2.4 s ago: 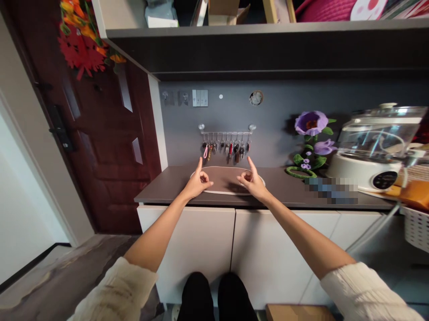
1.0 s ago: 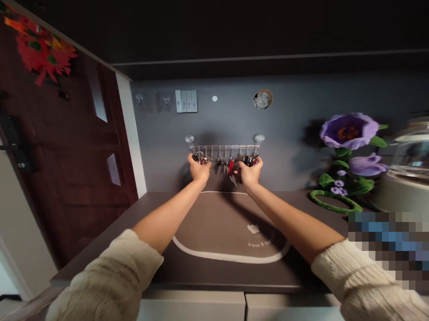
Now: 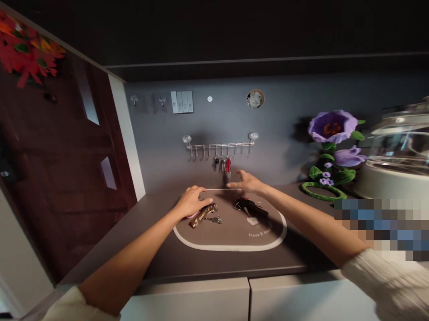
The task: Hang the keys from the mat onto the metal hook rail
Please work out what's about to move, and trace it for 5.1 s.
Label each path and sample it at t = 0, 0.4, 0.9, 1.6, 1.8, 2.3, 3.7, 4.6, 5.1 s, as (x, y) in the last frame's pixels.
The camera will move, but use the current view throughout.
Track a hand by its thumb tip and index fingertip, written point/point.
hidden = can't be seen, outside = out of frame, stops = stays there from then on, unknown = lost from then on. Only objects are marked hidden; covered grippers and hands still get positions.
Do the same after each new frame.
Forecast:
keys with red tag: (228, 165) (226, 162) (229, 150) (226, 192) (225, 207) stops
left hand: (212, 201)/(208, 192) (221, 222)/(221, 203) (219, 223)/(220, 204) (211, 186)/(213, 184) (215, 185)/(214, 182) (191, 180)/(189, 207) (196, 195)/(197, 196) (202, 203)/(204, 205) (201, 198)/(203, 200)
right hand: (229, 186)/(236, 173) (214, 164)/(231, 160) (222, 150)/(225, 150) (226, 189)/(229, 187) (229, 196)/(228, 191) (246, 173)/(249, 200) (212, 185)/(210, 181) (213, 193)/(208, 192) (211, 194)/(208, 193)

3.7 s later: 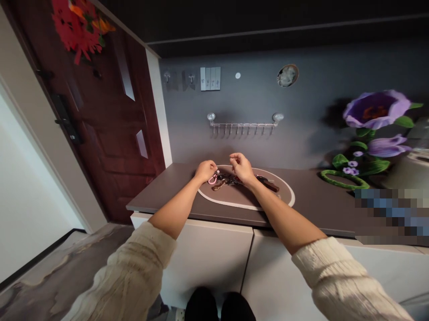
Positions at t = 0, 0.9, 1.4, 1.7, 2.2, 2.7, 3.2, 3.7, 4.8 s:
small black-headed key: hidden hidden hidden (223, 173) (223, 170) (225, 168) (223, 156) (216, 140) (214, 141)
left hand: (216, 168)/(217, 169) (220, 174)/(222, 177) (220, 170)/(222, 173) (221, 166)/(223, 168) (224, 163)/(223, 163) (225, 162)/(225, 163) (211, 156)/(213, 157) (205, 157)/(208, 157) (204, 156)/(207, 157)
right hand: (231, 160)/(230, 157) (231, 168)/(227, 166) (230, 168)/(226, 167) (228, 169)/(225, 169) (226, 165)/(226, 167) (229, 164)/(229, 166) (227, 151)/(227, 154) (220, 133)/(219, 135) (217, 135)/(215, 136)

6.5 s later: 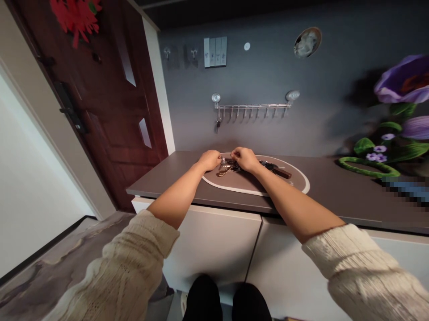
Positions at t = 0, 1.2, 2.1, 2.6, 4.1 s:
keychain with pink loop: (222, 162) (227, 146) (227, 152) (224, 156) (221, 127)
left hand: (220, 160)/(220, 163) (224, 143)/(228, 146) (225, 146)/(229, 145) (227, 141)/(227, 145) (216, 139)/(219, 145)
right hand: (232, 155)/(231, 157) (231, 149)/(229, 149) (236, 139)/(235, 142) (231, 141)/(232, 144) (229, 115)/(227, 118)

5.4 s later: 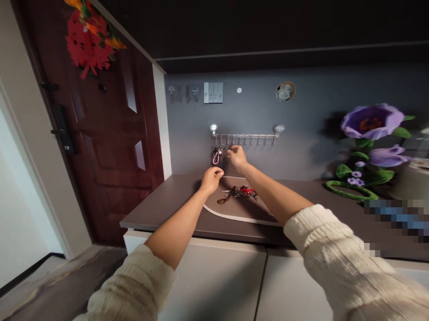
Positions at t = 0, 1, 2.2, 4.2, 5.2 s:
keychain with brown strap: (224, 199) (223, 199) (219, 193) (229, 157) (226, 156)
left hand: (222, 173)/(224, 174) (234, 186)/(237, 188) (229, 179)/(230, 181) (221, 163)/(222, 167) (220, 163)/(220, 166)
right hand: (229, 151)/(230, 147) (245, 180)/(241, 177) (242, 180)/(238, 177) (233, 142)/(232, 146) (229, 146)/(227, 148)

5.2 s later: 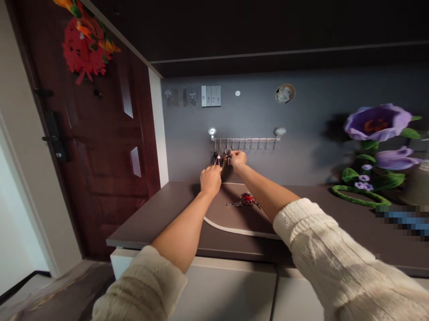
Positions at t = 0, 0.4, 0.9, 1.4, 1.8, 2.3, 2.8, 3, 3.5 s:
silver keys on a ring: (233, 205) (233, 205) (233, 205) (236, 203) (234, 203) (236, 192) (238, 188) (238, 188) (242, 186)
left hand: (220, 169)/(220, 171) (224, 171)/(224, 173) (238, 186)/(241, 187) (237, 200)/(241, 199) (237, 200)/(238, 200) (237, 188)/(236, 187) (237, 181)/(235, 181) (237, 181)/(235, 181) (241, 181)/(238, 180)
right hand: (229, 151)/(227, 153) (230, 156)/(231, 157) (245, 170)/(243, 170) (247, 187)/(243, 185) (245, 187)/(241, 185) (242, 186)/(239, 185) (240, 182)/(239, 183) (240, 182)/(240, 184) (243, 179)/(243, 180)

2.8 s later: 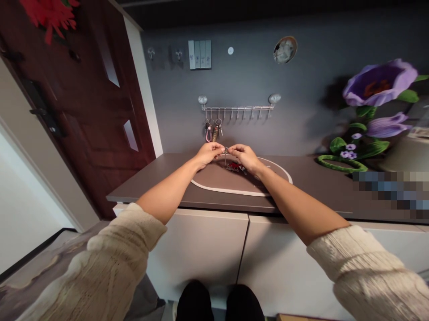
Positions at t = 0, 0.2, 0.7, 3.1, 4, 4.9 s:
silver keys on a ring: (226, 155) (226, 155) (230, 154) (224, 130) stops
left hand: (226, 150)/(225, 150) (226, 149)/(225, 150) (229, 149)/(227, 149) (218, 149)/(220, 151) (228, 157)/(229, 158) (228, 161)/(229, 162)
right hand: (229, 150)/(228, 152) (228, 150)/(229, 152) (231, 147)/(232, 149) (234, 123)/(230, 124) (240, 155)/(237, 155) (240, 158)/(237, 157)

